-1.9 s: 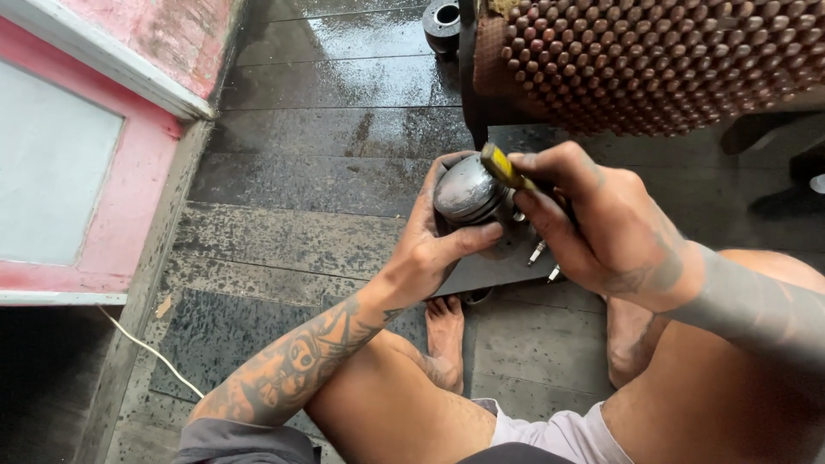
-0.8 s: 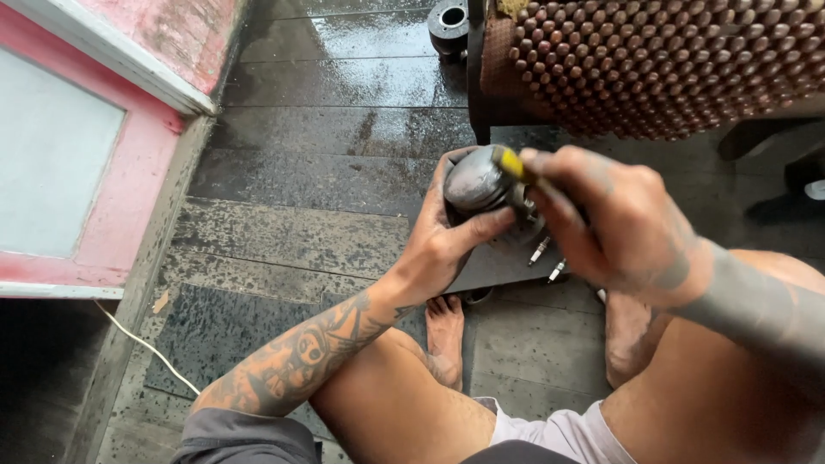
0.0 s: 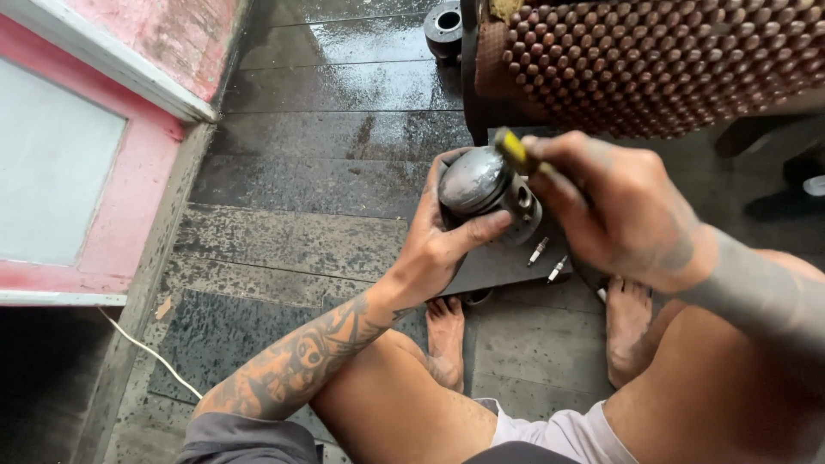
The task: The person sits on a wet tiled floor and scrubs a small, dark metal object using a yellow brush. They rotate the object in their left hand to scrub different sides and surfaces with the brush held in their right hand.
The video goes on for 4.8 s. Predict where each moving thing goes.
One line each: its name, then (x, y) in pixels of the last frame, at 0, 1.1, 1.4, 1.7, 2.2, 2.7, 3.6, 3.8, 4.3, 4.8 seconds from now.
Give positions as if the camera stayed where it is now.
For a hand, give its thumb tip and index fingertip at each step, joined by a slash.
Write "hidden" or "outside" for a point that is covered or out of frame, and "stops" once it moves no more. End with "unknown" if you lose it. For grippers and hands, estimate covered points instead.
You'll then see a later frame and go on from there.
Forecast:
metal engine piston: (487, 191) (472, 188) (505, 229) (496, 225) (471, 195) (477, 198) (483, 204) (493, 213) (486, 210) (485, 209)
yellow wire brush: (526, 160) (511, 184) (565, 73) (567, 67) (581, 162) (583, 168) (578, 176) (589, 157) (590, 163) (581, 169)
left hand: (504, 218)/(480, 157) (501, 220)/(478, 158) (517, 268)/(502, 182) (509, 261)/(497, 181) (506, 233)/(479, 161) (507, 235)/(488, 167) (512, 240)/(493, 175) (520, 251)/(498, 180) (506, 248)/(497, 180) (504, 249)/(494, 182)
right hand: (539, 179)/(530, 152) (533, 210)/(518, 175) (571, 102)/(575, 92) (581, 88)/(577, 75) (543, 200)/(510, 191) (546, 196)/(505, 194) (543, 199)/(507, 195) (550, 177)/(516, 176) (554, 182)/(522, 186) (547, 193)/(514, 198)

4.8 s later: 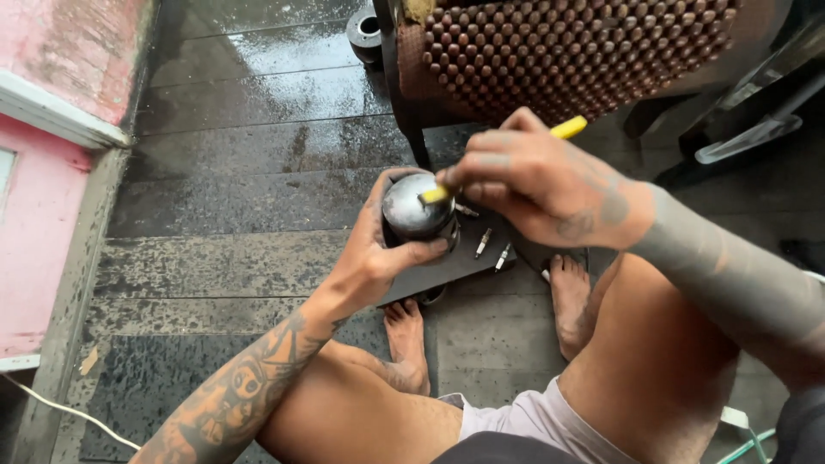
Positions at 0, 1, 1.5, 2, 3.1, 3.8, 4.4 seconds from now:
metal engine piston: (419, 209) (421, 209) (426, 204) (430, 209) (430, 206) (452, 232) (449, 227)
yellow wire brush: (500, 161) (513, 155) (519, 149) (520, 152) (523, 158) (512, 166) (510, 184)
left hand: (442, 247)/(425, 182) (449, 245)/(428, 181) (451, 239)/(427, 176) (459, 246)/(434, 178) (463, 244)/(434, 175) (478, 267)/(462, 192) (475, 269)/(462, 197)
right hand: (472, 187)/(444, 196) (477, 179)/(450, 182) (484, 170)/(461, 174) (491, 169)/(462, 165) (491, 184)/(455, 180) (476, 187)/(449, 189) (479, 216)/(450, 217)

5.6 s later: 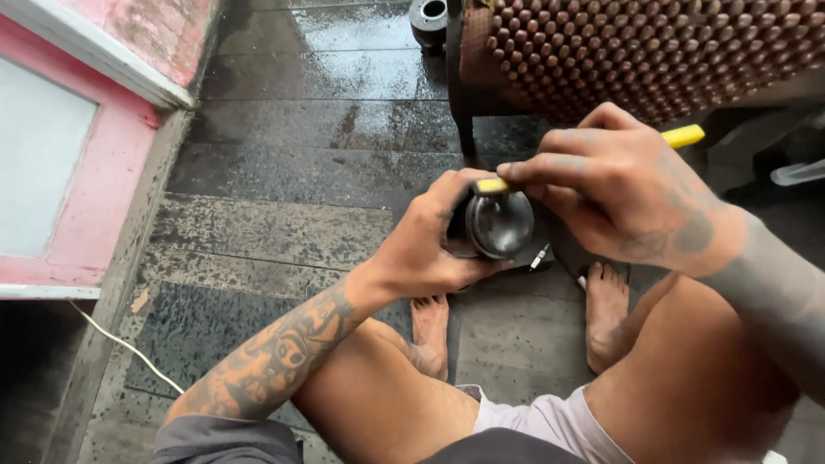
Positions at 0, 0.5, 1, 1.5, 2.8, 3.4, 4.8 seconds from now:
metal engine piston: (495, 223) (482, 194) (486, 215) (490, 219) (438, 185) (455, 206) (478, 236)
yellow wire brush: (585, 161) (581, 169) (582, 170) (577, 162) (550, 165) (543, 135) (565, 149)
left hand: (510, 262)/(500, 186) (513, 233)/(495, 159) (513, 253)/(502, 186) (519, 260)/(505, 189) (474, 226)/(443, 149) (460, 235)/(466, 169) (478, 276)/(498, 201)
right hand: (540, 182)/(504, 179) (542, 187)/(498, 183) (534, 196)/(503, 187) (523, 183)/(502, 178) (503, 203)/(477, 194) (494, 182)/(466, 167) (525, 209)/(498, 209)

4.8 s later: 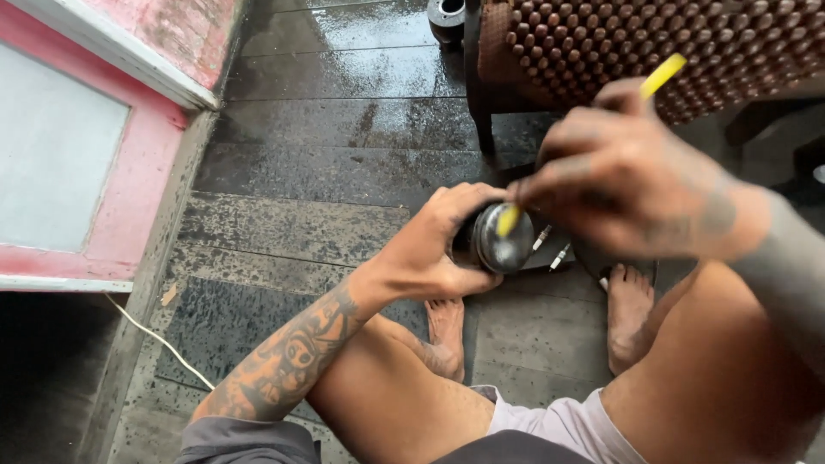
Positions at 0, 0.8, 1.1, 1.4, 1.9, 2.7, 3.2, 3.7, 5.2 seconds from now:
metal engine piston: (495, 237) (500, 247) (498, 246) (496, 245) (496, 243) (476, 199) (475, 185) (453, 191) (468, 221)
yellow wire brush: (586, 148) (580, 152) (578, 157) (574, 161) (581, 140) (582, 140) (588, 131) (586, 131) (562, 147)
left hand: (495, 277)/(516, 201) (495, 287)/(521, 209) (495, 286)/(516, 208) (493, 286)/(512, 203) (496, 283)/(521, 210) (480, 221)/(496, 167) (439, 159)/(483, 146) (412, 159)/(465, 152) (452, 208)/(480, 184)
right hand: (543, 210)/(515, 210) (538, 197)/(530, 200) (538, 210)/(518, 212) (536, 217)/(514, 211) (541, 188)/(527, 191) (532, 189)/(522, 185) (518, 156)/(511, 152) (520, 152)/(509, 156) (514, 186)/(499, 182)

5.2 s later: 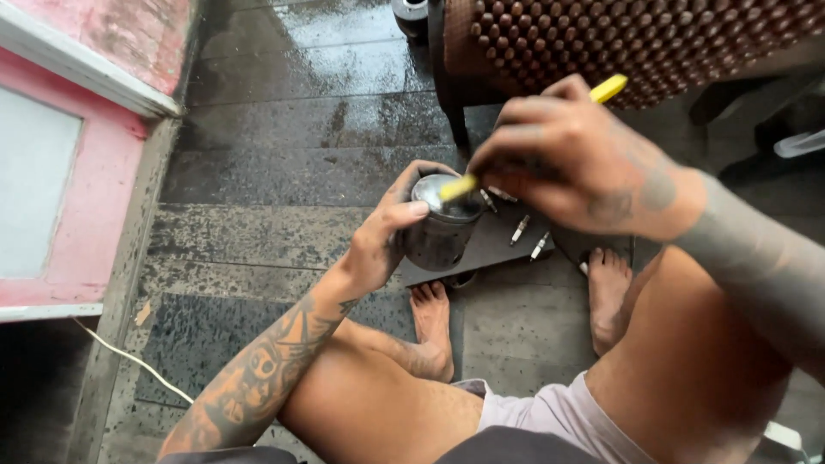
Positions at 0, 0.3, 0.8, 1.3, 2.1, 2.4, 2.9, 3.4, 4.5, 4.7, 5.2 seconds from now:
metal engine piston: (442, 222) (453, 204) (457, 201) (464, 214) (469, 219) (469, 218) (473, 218) (456, 195) (439, 192) stops
yellow wire brush: (531, 140) (551, 124) (557, 135) (537, 169) (549, 158) (557, 152) (551, 168) (553, 166) (547, 145) stops
left hand: (424, 210)/(452, 182) (457, 227)/(455, 169) (483, 245)/(461, 159) (497, 258)/(483, 170) (495, 262)/(485, 181) (494, 262)/(486, 180) (494, 264)/(488, 182) (487, 238)/(466, 159) (452, 233)/(440, 148) stops
right hand: (486, 184)/(470, 180) (497, 165)/(489, 160) (505, 178)/(494, 171) (502, 215)/(481, 208) (502, 207)/(486, 207) (509, 201)/(493, 200) (501, 216)/(485, 211) (498, 216)/(486, 202) (507, 167)/(497, 162) stops

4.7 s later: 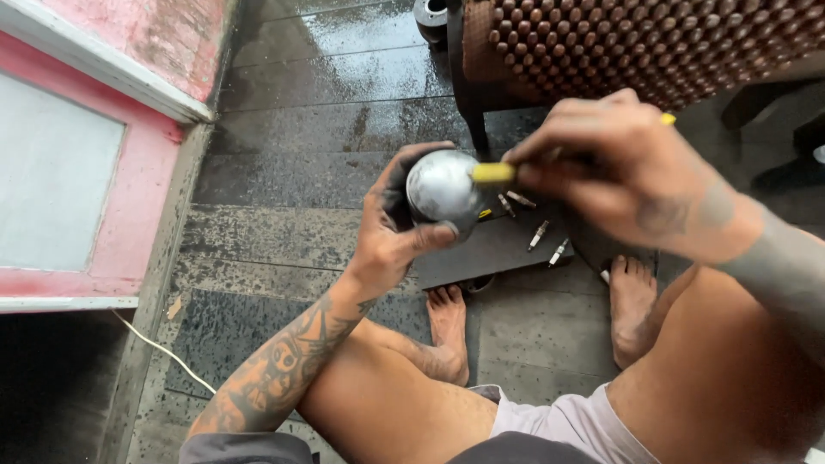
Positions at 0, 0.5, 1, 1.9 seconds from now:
yellow wire brush: (562, 150) (562, 146) (567, 145) (573, 128)
left hand: (455, 231)/(448, 150) (457, 237)/(448, 154) (449, 226)/(451, 154) (435, 246)/(443, 157)

